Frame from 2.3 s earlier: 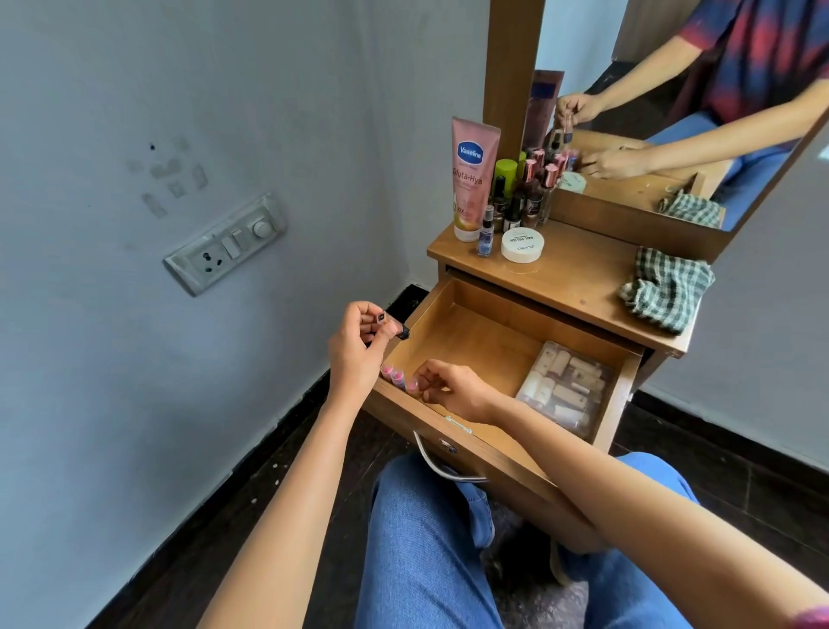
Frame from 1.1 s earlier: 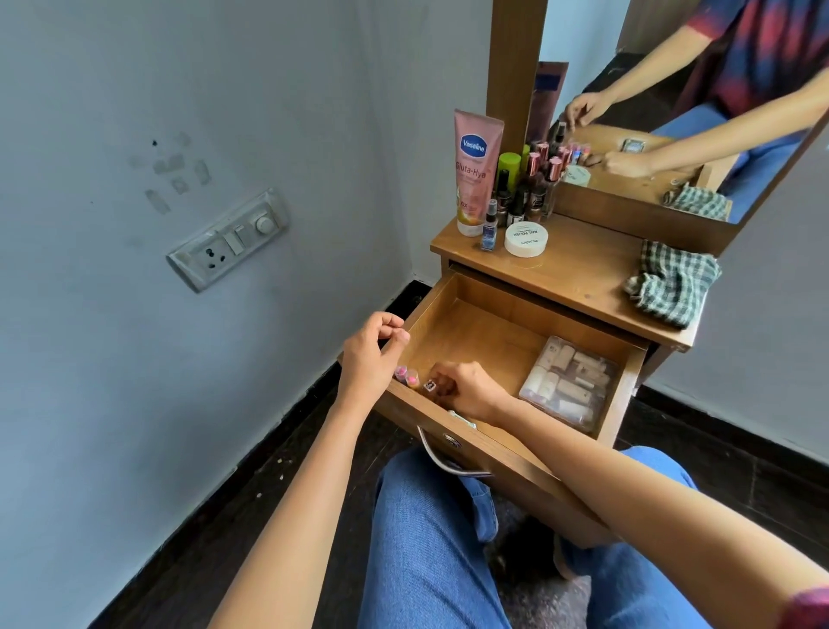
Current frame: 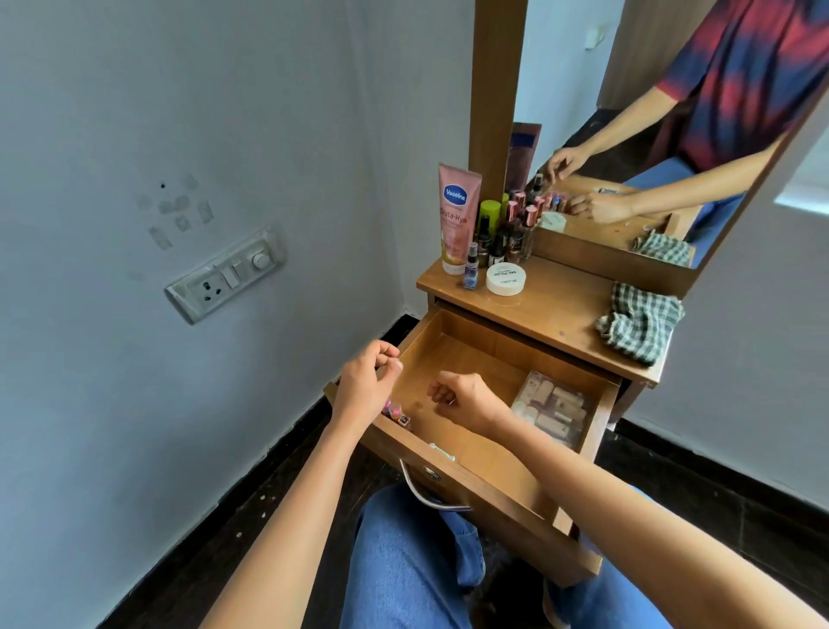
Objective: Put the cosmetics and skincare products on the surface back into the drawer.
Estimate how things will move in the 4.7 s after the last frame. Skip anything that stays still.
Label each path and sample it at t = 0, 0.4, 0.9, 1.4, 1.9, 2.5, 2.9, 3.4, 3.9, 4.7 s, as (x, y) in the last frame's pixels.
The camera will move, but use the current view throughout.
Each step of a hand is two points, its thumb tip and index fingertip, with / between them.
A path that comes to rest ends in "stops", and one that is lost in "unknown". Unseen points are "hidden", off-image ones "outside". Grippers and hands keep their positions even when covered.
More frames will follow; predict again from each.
small blue spray bottle: (470, 268) (470, 268) (473, 263) (440, 289) (405, 364) (402, 372) (401, 376) hidden hidden (395, 380)
round white jar: (505, 279) (505, 279) (505, 275) (505, 276) (456, 364) (466, 380) (475, 375) (479, 363) (477, 363) (484, 365)
left hand: (396, 359)/(394, 354) (453, 291)/(446, 282) (485, 265)/(463, 256) (453, 293)/(440, 287) (416, 367)/(401, 354) (411, 376)/(395, 362) (409, 380)/(393, 369) (412, 374)/(396, 355) (419, 357)/(399, 347) (452, 219)/(432, 196)
right hand: (435, 408)/(430, 394) (507, 284)/(508, 271) (496, 286)/(506, 276) (495, 287)/(509, 272) (447, 380)/(461, 356) (473, 399)/(471, 373) (472, 387)/(482, 367) (480, 374)/(486, 365) (485, 368)/(484, 356) (472, 188)/(476, 193)

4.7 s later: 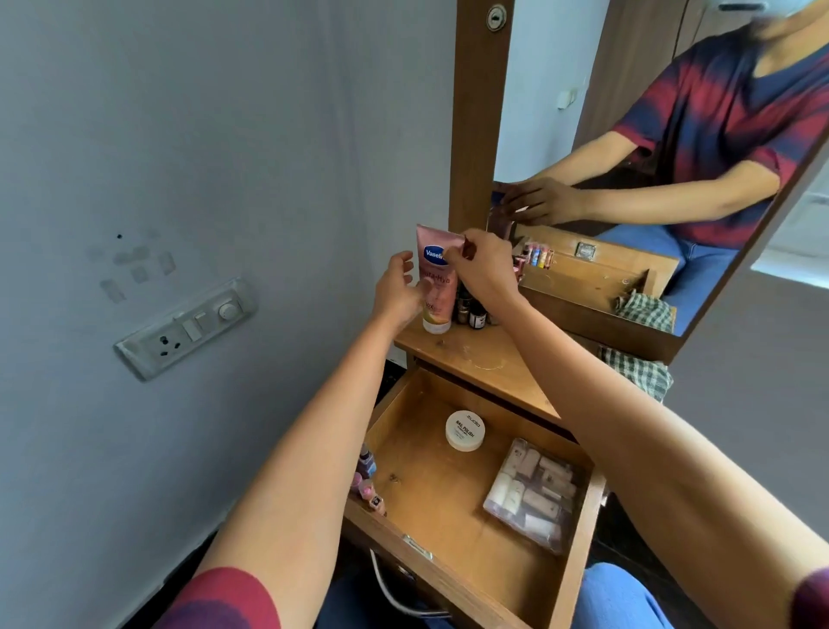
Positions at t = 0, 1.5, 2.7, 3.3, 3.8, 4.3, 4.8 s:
pink Vaseline lotion tube: (438, 279) (472, 541) (473, 550) stops
dark bottle with white label: (478, 315) (478, 315) (477, 314) (486, 334) (488, 357) (502, 440) (505, 438)
glass nail polish bottle with wide black cap: (462, 311) (462, 311) (462, 315) (458, 319) (435, 368) (432, 422) (433, 424)
left hand: (431, 279)/(411, 254) (419, 442)/(404, 435) (458, 308)/(465, 278) (453, 313)/(448, 298) (433, 363)/(424, 347) (435, 422)/(426, 402) (435, 426)/(429, 405)
right hand: (451, 249)/(455, 253) (502, 573)/(497, 540) (488, 305)/(481, 282) (489, 311)/(495, 312) (502, 333)/(507, 337) (506, 427)/(513, 422) (507, 424)/(518, 425)

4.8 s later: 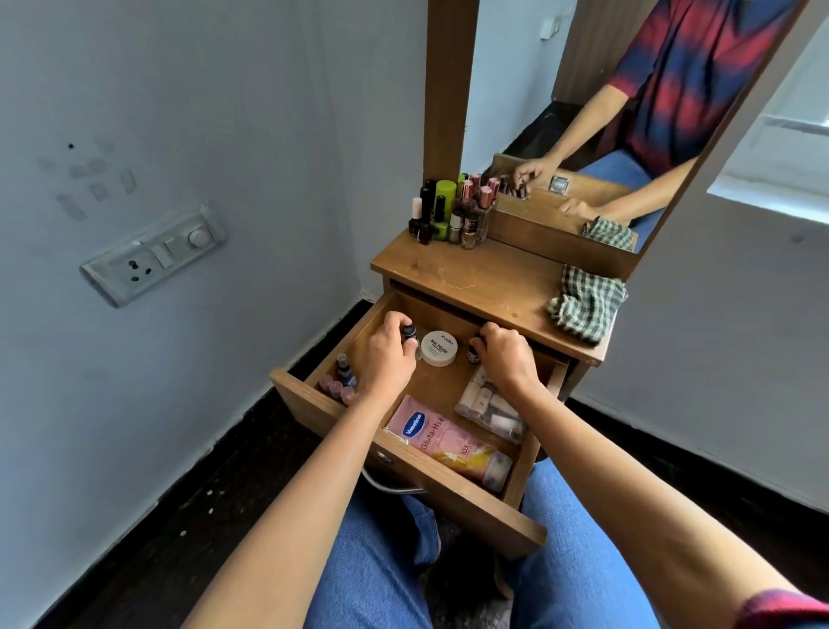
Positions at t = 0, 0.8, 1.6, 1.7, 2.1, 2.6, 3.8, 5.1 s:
glass nail polish bottle with wide black cap: (409, 337) (402, 321) (398, 311) (400, 311) (399, 311) (398, 308) (398, 308) hidden
green nail polish with black cap: (439, 222) (439, 222) (439, 222) (439, 222) (439, 222) (439, 222) (433, 221) (397, 319)
dark maroon nail polish with black cap: (425, 230) (425, 230) (425, 230) (425, 230) (425, 230) (425, 230) (410, 226) (371, 311)
left hand: (411, 338)/(405, 320) (394, 322)/(399, 301) (366, 314)/(368, 296) (368, 315)/(369, 297) (367, 321)/(368, 302) (383, 286)/(383, 267) (406, 223)/(405, 214) (373, 309)/(368, 295)
right hand: (477, 338)/(488, 340) (407, 337)/(407, 319) (410, 322)/(405, 319) (411, 322)/(406, 320) (406, 323)/(408, 322) (418, 261)/(422, 259) (441, 202)/(437, 190) (401, 310)/(400, 301)

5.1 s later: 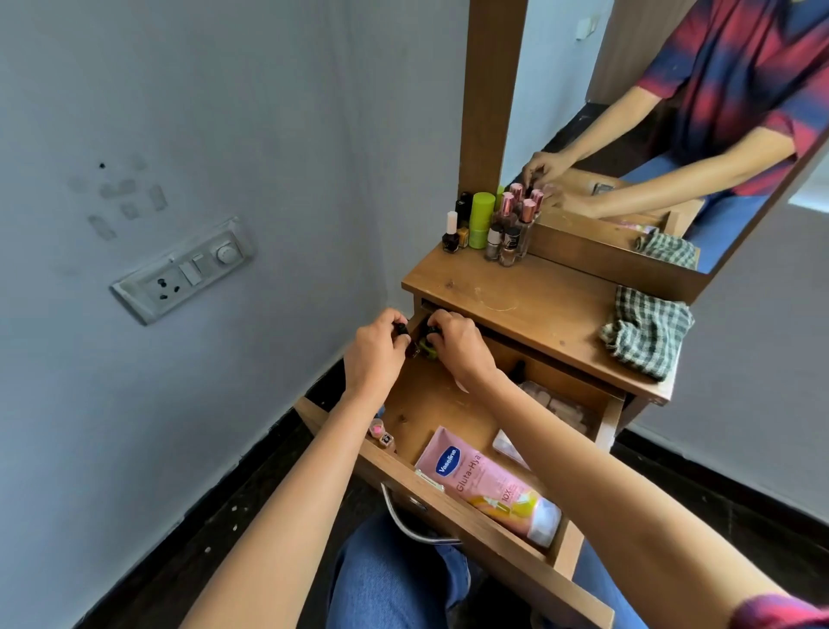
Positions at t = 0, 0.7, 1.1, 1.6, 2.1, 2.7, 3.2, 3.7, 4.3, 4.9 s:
dark maroon nail polish with black cap: (402, 333) (440, 344) (447, 343) (443, 342) (446, 339) hidden hidden hidden hidden hidden
small white-labelled nail polish with black cap: (492, 243) (492, 243) (492, 243) (492, 243) (492, 243) (492, 243) (492, 243) (495, 248) (440, 283) (429, 347)
glitter nail polish with black cap: (508, 250) (508, 250) (508, 250) (508, 250) (508, 250) (508, 250) (508, 250) (508, 260) (491, 289) (455, 344)
left hand: (404, 332)/(399, 318) (436, 337)/(432, 323) (423, 365)/(418, 351) (430, 364)/(420, 349) (432, 369)/(425, 348) (429, 320)/(424, 307) (483, 245)/(495, 208) (498, 238)/(496, 223) (445, 269)/(435, 261) (432, 335)/(422, 320)
right hand: (433, 333)/(433, 323) (440, 361)/(441, 338) (457, 354)/(452, 351) (453, 349)/(451, 342) (456, 346)/(453, 335) (472, 305)/(470, 298) (515, 250)/(518, 222) (519, 245)/(523, 234) (503, 281)/(497, 266) (457, 348)/(458, 331)

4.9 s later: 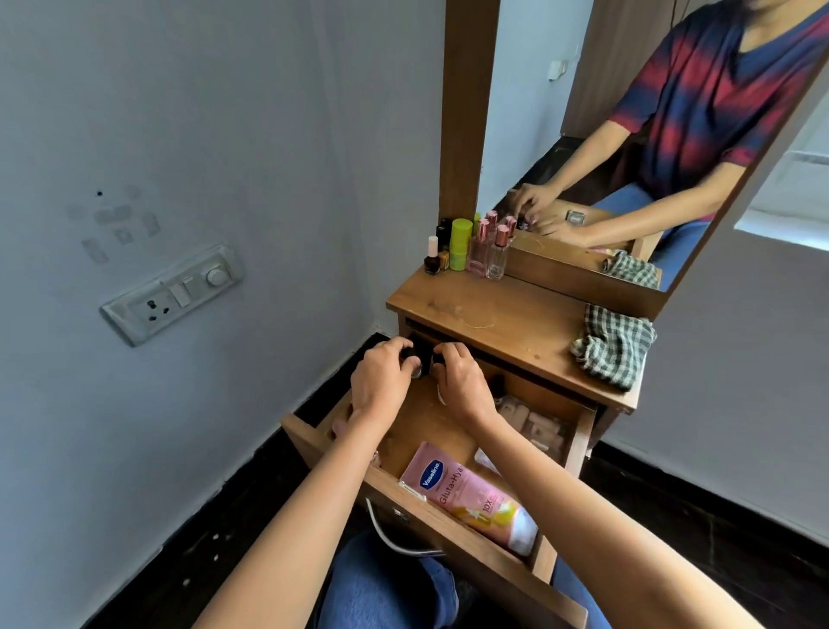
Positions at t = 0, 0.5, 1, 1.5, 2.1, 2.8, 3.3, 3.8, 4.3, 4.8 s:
small white-labelled nail polish with black cap: (412, 363) (428, 359) (438, 358) stops
glitter nail polish with black cap: (438, 361) (445, 364) stops
dark nail polish with white cap: (431, 255) (431, 255) (431, 255) (431, 255) (431, 255) (431, 255) (434, 249) (420, 257) (394, 312) (389, 366)
orange nail polish with black cap: (443, 258) (443, 258) (443, 258) (443, 258) (443, 258) (443, 258) (441, 262) (439, 265) (434, 338) (428, 367)
left hand: (414, 352)/(405, 337) (427, 356)/(424, 338) (429, 355)/(431, 352) (431, 381)/(428, 370) (428, 385)/(430, 371) (416, 284)/(413, 272) (438, 244)/(429, 240) (421, 244)/(422, 256) (403, 310)/(397, 305) (394, 363)/(389, 363)
right hand: (439, 364)/(440, 348) (449, 369)/(444, 362) (458, 375)/(454, 354) (456, 379)/(461, 364) (458, 381)/(459, 370) (466, 289)/(457, 257) (453, 248)/(440, 219) (445, 240)/(448, 228) (448, 314)/(441, 307) (436, 355)/(430, 343)

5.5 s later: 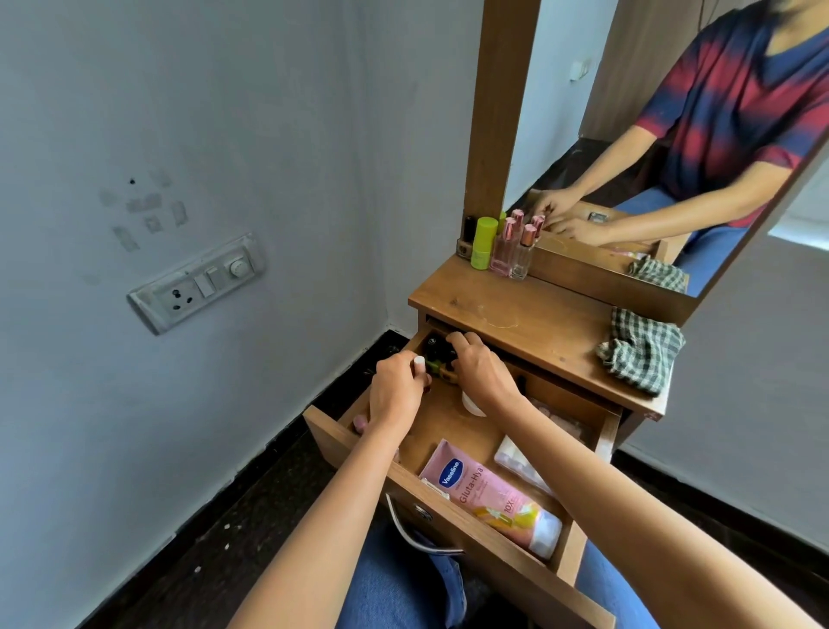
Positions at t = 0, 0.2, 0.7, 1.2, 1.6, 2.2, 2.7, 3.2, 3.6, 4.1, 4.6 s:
dark nail polish with white cap: (421, 370) (425, 371) (454, 375) (424, 374) (421, 363) stops
clear bottle with tall black cap: (466, 240) (466, 240) (466, 240) (466, 240) (466, 240) (466, 240) (466, 240) (466, 240) (466, 239) (456, 246) (454, 252)
left hand: (422, 366)/(420, 363) (428, 369)/(426, 368) (432, 382)/(434, 370) (409, 375)/(416, 366) (405, 364)/(411, 352) (407, 370)/(412, 353) (437, 309)/(442, 295) (458, 234)/(472, 205) (460, 240)/(468, 220) (444, 239)/(448, 227) (445, 246)/(444, 229)
right hand: (458, 359)/(452, 338) (464, 379)/(462, 358) (457, 395)/(457, 376) (438, 387)/(436, 380) (440, 381)/(436, 381) (431, 382)/(432, 387) (493, 288)/(493, 288) (501, 272)/(503, 268) (504, 266)/(513, 254) (512, 267)/(535, 252) (515, 264)/(541, 258)

